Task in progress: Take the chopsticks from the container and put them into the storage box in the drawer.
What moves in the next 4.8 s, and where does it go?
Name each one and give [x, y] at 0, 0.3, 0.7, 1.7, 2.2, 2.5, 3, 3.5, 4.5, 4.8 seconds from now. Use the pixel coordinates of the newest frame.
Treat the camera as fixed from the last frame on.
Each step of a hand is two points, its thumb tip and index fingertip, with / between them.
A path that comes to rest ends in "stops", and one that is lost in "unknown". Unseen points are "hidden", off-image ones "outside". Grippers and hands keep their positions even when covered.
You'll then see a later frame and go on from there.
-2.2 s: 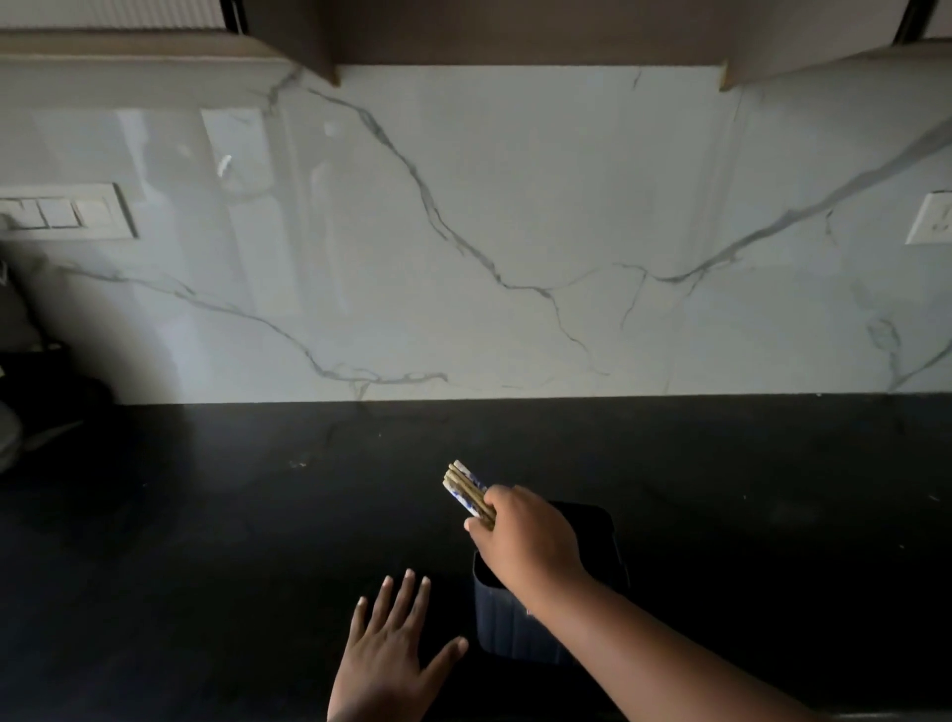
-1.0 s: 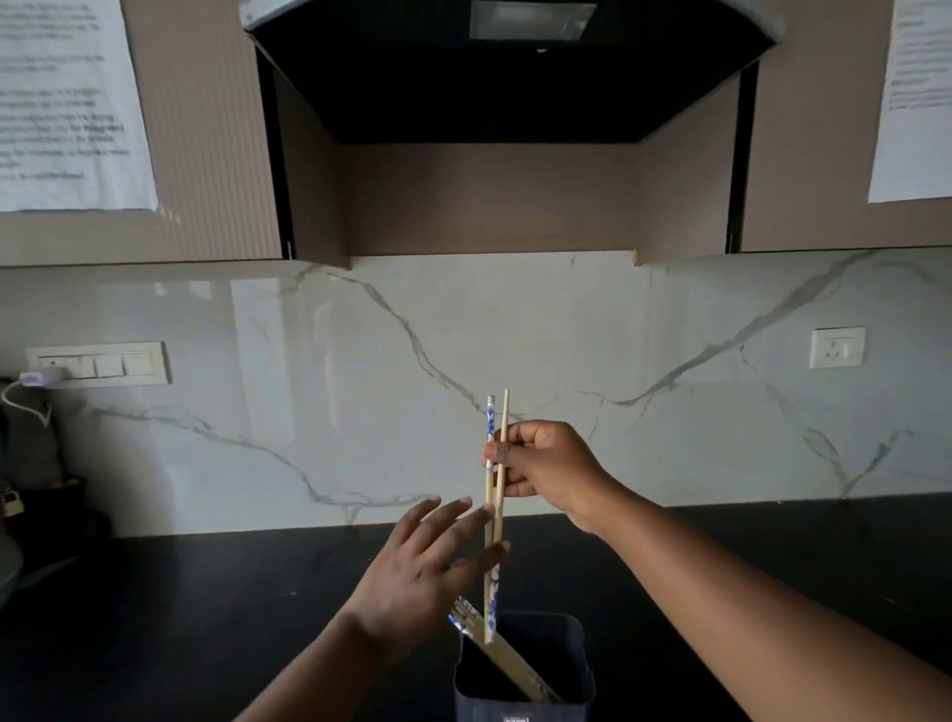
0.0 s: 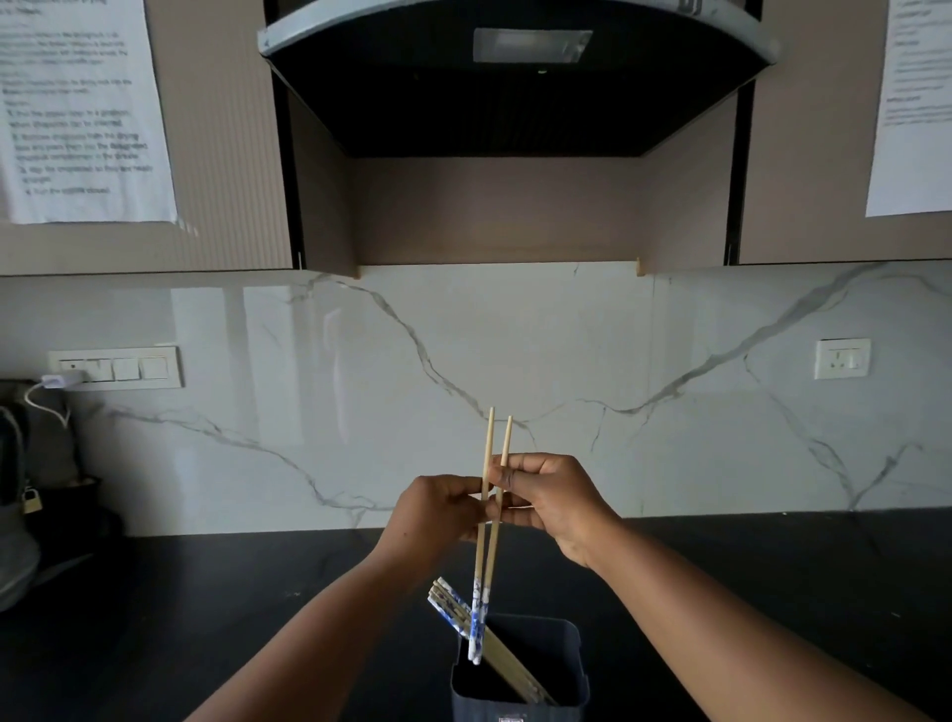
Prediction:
pair of wooden chopsticks: [488, 533] [490, 540] [497, 563] outside outside outside outside hidden hidden hidden
pair of wooden chopsticks: hidden hidden hidden hidden hidden hidden hidden hidden [486, 612] [504, 538]
left hand: [484, 512]/[500, 494] [488, 519]/[510, 505] [498, 540]/[517, 531] [412, 688]/[398, 678] outside/[390, 697] outside/[393, 699] outside/[394, 699] outside/[394, 694] outside/[395, 693] outside/[408, 664]
right hand: [486, 474]/[482, 468] [483, 483]/[483, 476] [484, 498]/[487, 498] outside outside outside outside [474, 712]/outside [473, 566]/[477, 573] [520, 477]/[518, 473]

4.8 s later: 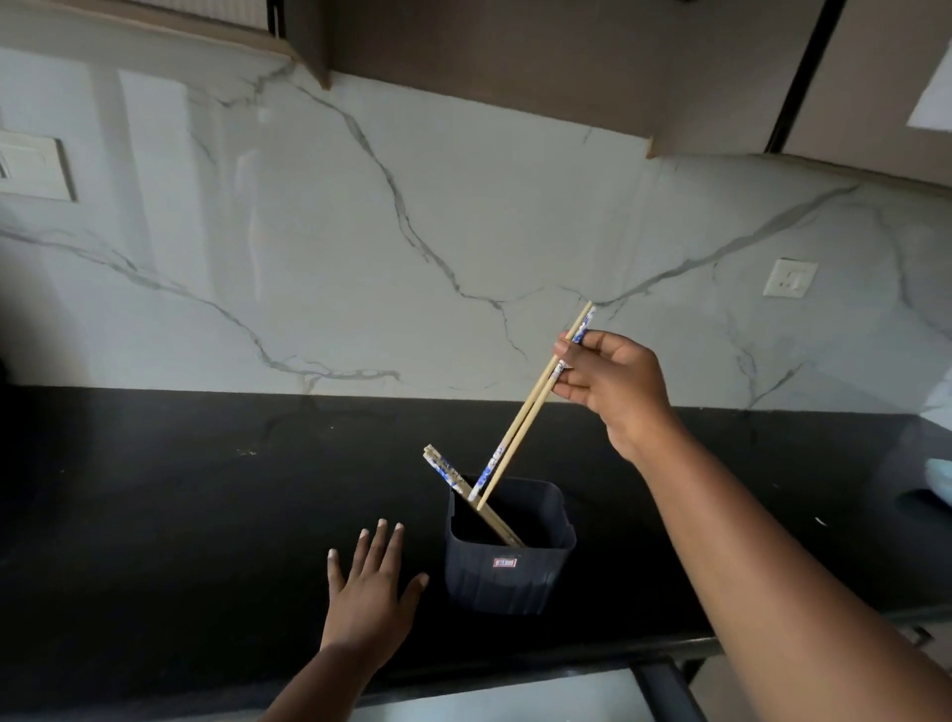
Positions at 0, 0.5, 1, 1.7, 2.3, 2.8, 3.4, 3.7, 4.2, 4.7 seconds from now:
pair of wooden chopsticks: [533, 403] [524, 420] [597, 460] [734, 483] [688, 504] [645, 523] [543, 694] outside outside outside
left hand: [424, 566]/[396, 517] [473, 466]/[523, 424] [604, 449]/[605, 427] [723, 438]/[716, 440] [666, 446]/[677, 452] [632, 479]/[637, 483] [477, 594]/[440, 587] [438, 649]/[364, 585] [428, 639]/[388, 567] [429, 638]/[390, 561]
right hand: [557, 345]/[556, 341] [541, 331]/[537, 330] [607, 360]/[600, 355] [778, 572]/[748, 575] [737, 589]/[712, 601] [656, 550]/[655, 500] [563, 712]/[551, 713] outside outside outside

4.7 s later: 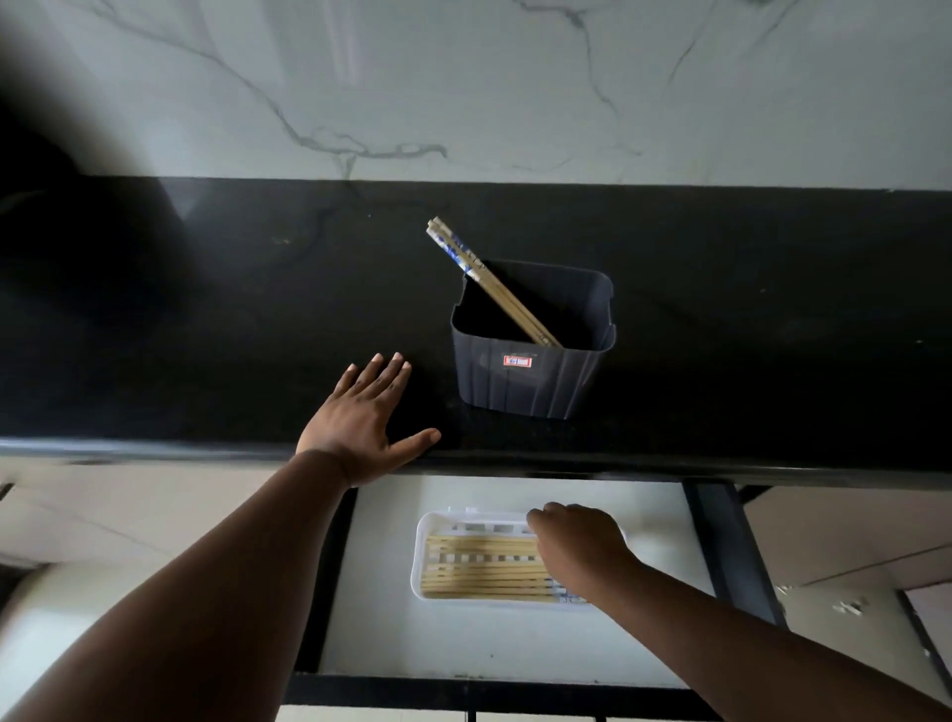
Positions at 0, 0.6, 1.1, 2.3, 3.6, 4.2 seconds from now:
pair of wooden chopsticks: hidden [474, 286] [492, 286] [452, 88] [440, 202] [443, 231]
left hand: [434, 428]/[406, 354] [435, 423]/[396, 349] [436, 423]/[393, 351] [428, 156]/[442, 160] [444, 199]/[463, 190] [446, 233]/[464, 227]
right hand: [557, 540]/[544, 533] [474, 304]/[487, 325] [497, 294]/[497, 289] outside [447, 229]/[435, 231] [431, 251]/[435, 239]

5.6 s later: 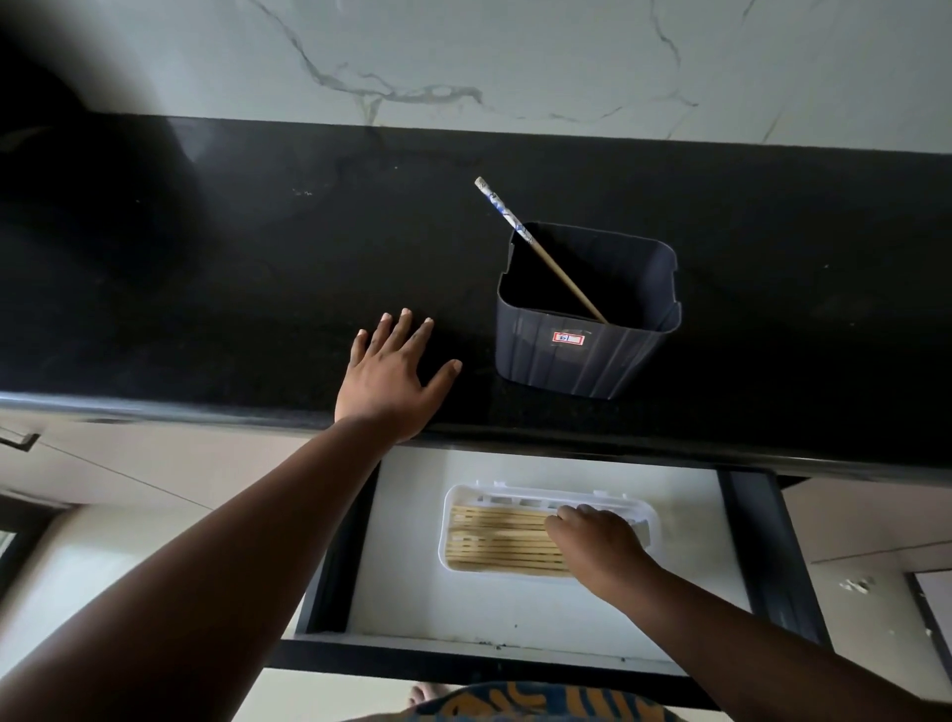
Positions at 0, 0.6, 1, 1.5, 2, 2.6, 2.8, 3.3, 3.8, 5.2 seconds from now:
single wooden chopstick: [544, 256] [544, 256] [544, 256] [540, 250] outside [489, 44] [500, 140] [529, 392] [536, 557] hidden
left hand: [454, 359]/[426, 314] [453, 358]/[426, 312] [456, 362]/[424, 306] [458, 362]/[424, 307] [493, 163]/[511, 56] outside/[464, 1] [493, 82]/[490, 112] [426, 230]/[457, 277] [475, 368]/[451, 314] [464, 418]/[437, 357]
right hand: [586, 542]/[565, 539] [576, 532]/[564, 539] [543, 294]/[537, 298] [548, 256]/[564, 267] outside [513, 160]/[531, 165] [531, 219]/[543, 204] [551, 432]/[550, 431] [593, 548]/[580, 551] [625, 573]/[616, 564]

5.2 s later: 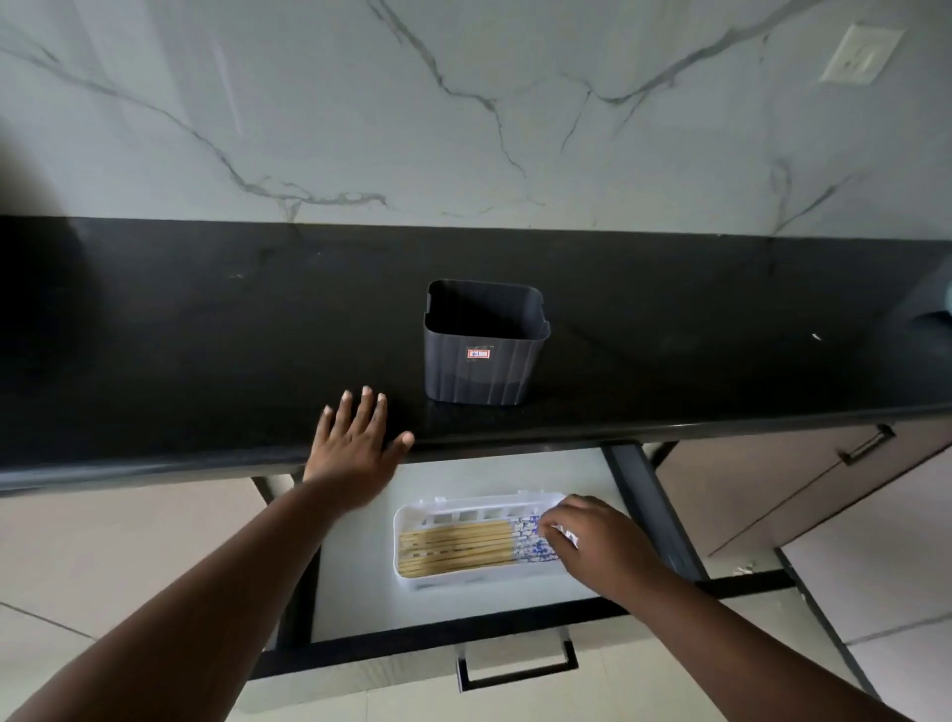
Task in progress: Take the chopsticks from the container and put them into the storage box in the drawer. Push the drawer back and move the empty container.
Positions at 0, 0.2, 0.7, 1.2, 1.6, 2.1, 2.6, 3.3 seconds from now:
dark plastic container: [483, 342] [483, 342] [483, 342] [483, 342] [483, 342] [483, 342] [481, 329] [482, 273]
kitchen drawer with black handle: [483, 581] [483, 581] [497, 579] [498, 573] [491, 529] [483, 484] [483, 484] hidden
left hand: [407, 432]/[377, 391] [438, 521]/[396, 463] outside/[403, 662] outside/[400, 618] [474, 637]/[405, 537] [459, 467]/[422, 399] [465, 327]/[410, 303] [447, 250]/[427, 261]
right hand: [547, 529]/[541, 526] [562, 548]/[559, 541] [637, 717]/[622, 636] outside/[626, 610] [592, 643]/[600, 538] [521, 486]/[558, 432] [500, 355]/[528, 317] [531, 278]/[526, 268]

